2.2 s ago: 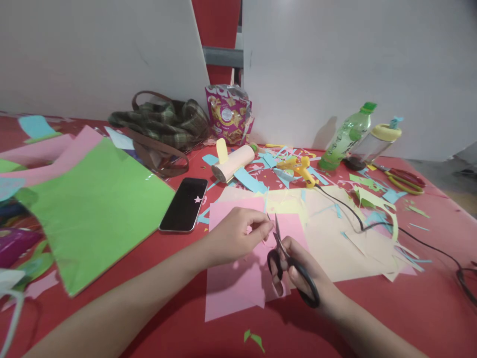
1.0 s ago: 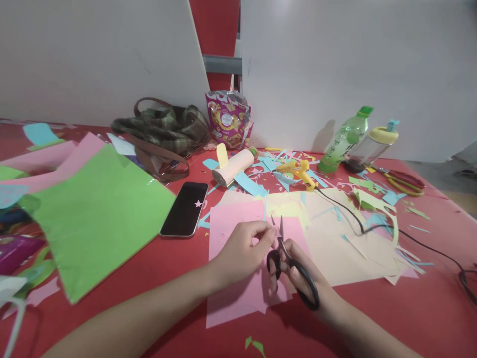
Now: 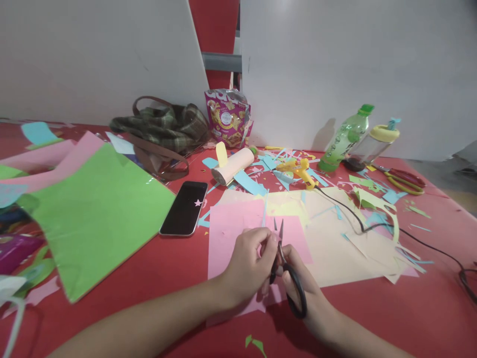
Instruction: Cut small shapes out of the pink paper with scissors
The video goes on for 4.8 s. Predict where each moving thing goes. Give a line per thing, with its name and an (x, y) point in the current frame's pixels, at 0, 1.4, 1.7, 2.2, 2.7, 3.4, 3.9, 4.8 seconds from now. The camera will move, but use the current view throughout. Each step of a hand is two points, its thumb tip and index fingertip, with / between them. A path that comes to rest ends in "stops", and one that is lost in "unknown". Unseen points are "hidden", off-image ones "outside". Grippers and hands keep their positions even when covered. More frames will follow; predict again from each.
black-handled scissors: (282, 259) (281, 262) (284, 256) (308, 240) (305, 241) (305, 239) (285, 254) (285, 255)
small pink paper cutout: (277, 236) (276, 240) (275, 239) (286, 249) (284, 250) (284, 242) (273, 220) (275, 224)
left hand: (253, 237)/(249, 262) (250, 242)/(245, 266) (250, 240)/(245, 264) (260, 252)/(248, 272) (254, 241)/(244, 260) (256, 238)/(251, 259) (247, 221)/(241, 242) (248, 228)/(242, 247)
right hand: (262, 272)/(254, 276) (258, 275)/(249, 276) (260, 267)/(258, 270) (261, 250)/(275, 242) (258, 252)/(274, 246) (260, 250)/(275, 245) (271, 278)/(261, 267) (271, 281)/(261, 269)

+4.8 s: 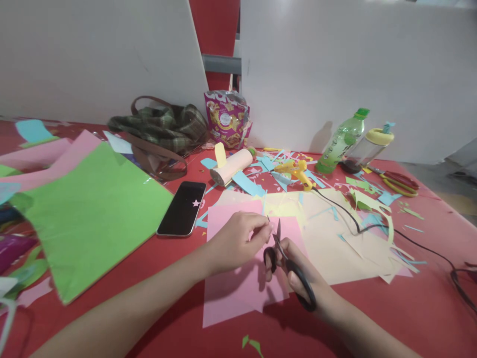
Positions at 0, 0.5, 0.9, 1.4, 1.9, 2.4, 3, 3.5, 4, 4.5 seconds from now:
black-handled scissors: (282, 255) (281, 254) (281, 254) (281, 254) (281, 253) (281, 255) (282, 256) (281, 255) (281, 254) (288, 246)
right hand: (268, 280)/(258, 268) (268, 280)/(258, 268) (270, 280)/(258, 270) (266, 279)/(258, 269) (269, 277)/(260, 270) (268, 275)/(260, 272) (269, 277)/(262, 270) (268, 274)/(262, 269) (267, 274)/(259, 269) (258, 255)/(266, 254)

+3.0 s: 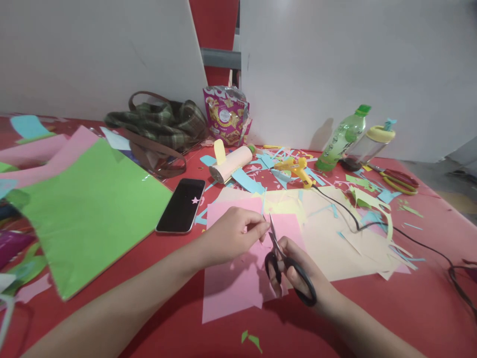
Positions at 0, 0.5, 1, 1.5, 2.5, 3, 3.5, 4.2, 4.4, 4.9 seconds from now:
black-handled scissors: (281, 253) (280, 252) (281, 252) (287, 243) (307, 235) (286, 245) (283, 249) stops
small pink paper cutout: (268, 222) (269, 223) (271, 225) (271, 225) (283, 246) (272, 221) (273, 221) (274, 226) stops
left hand: (244, 225)/(236, 245) (245, 226)/(239, 247) (247, 227)/(243, 249) (246, 226)/(241, 246) (260, 248)/(256, 268) (247, 223)/(244, 240) (248, 220)/(246, 240) (249, 227)/(244, 246) (246, 228)/(242, 247) (245, 227)/(243, 247)
right hand: (268, 274)/(261, 267) (267, 271)/(261, 265) (266, 271)/(258, 266) (257, 252)/(265, 251) (261, 244)/(277, 242) (254, 255)/(264, 252) (262, 266)/(261, 259) (266, 271)/(260, 264) (265, 269)/(259, 264) (264, 267)/(258, 266)

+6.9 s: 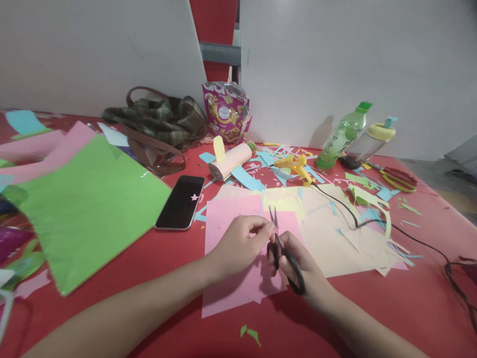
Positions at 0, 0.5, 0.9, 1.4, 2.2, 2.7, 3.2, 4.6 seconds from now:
black-handled scissors: (279, 246) (302, 233) (297, 237) (282, 249) (306, 231) (303, 235) (296, 235) (280, 248)
small pink paper cutout: (274, 227) (281, 244) (279, 251) (271, 262) (283, 242) (281, 247) (276, 240) (270, 224)
left hand: (249, 225)/(249, 248) (257, 245)/(247, 266) (254, 250)/(247, 271) (244, 266)/(240, 283) (258, 241)/(256, 262) (256, 250)/(249, 271) (248, 240)/(240, 257) (241, 227)/(236, 244)
right hand: (256, 257)/(258, 258) (258, 245)/(271, 240) (254, 252)/(267, 242) (243, 274)/(259, 255) (260, 240)/(276, 237) (257, 246)/(273, 241) (255, 247)/(269, 241) (266, 277)/(256, 263)

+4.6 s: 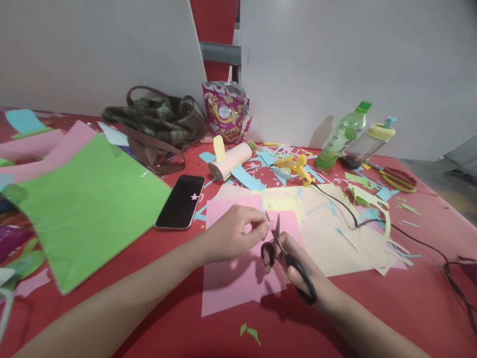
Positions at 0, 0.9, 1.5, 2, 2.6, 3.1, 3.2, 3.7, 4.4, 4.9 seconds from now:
left hand: (241, 226)/(236, 244) (237, 229)/(231, 244) (237, 228)/(231, 244) (237, 229)/(227, 245) (237, 230)/(223, 240) (240, 232)/(225, 241) (240, 231)/(227, 242) (249, 229)/(236, 246) (252, 229)/(245, 251) (250, 232)/(245, 256)
right hand: (266, 276)/(256, 262) (266, 271)/(258, 263) (265, 275)/(260, 264) (262, 273)/(259, 263) (259, 272)/(259, 262) (263, 270)/(258, 261) (263, 270)/(258, 261) (266, 266)/(258, 260) (263, 263)/(258, 259) (261, 265)/(256, 260)

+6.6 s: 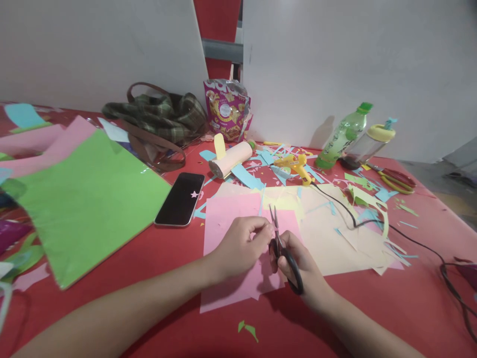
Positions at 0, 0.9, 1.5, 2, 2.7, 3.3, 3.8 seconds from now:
black-handled scissors: (279, 245) (293, 237) (287, 243) (286, 240) (294, 231) (300, 224) (301, 224)
small pink paper cutout: (271, 228) (275, 248) (270, 250) (236, 223) hidden hidden hidden
left hand: (246, 228)/(233, 245) (246, 249)/(243, 266) (242, 250)/(242, 259) (206, 227)/(201, 235) (217, 242)/(216, 230) (223, 243)/(222, 230) (213, 236)/(222, 230)
right hand: (254, 259)/(262, 261) (249, 249)/(266, 241) (243, 255)/(259, 246) (244, 254)/(259, 245) (253, 240)/(268, 236) (260, 232)/(275, 228) (260, 231)/(275, 227)

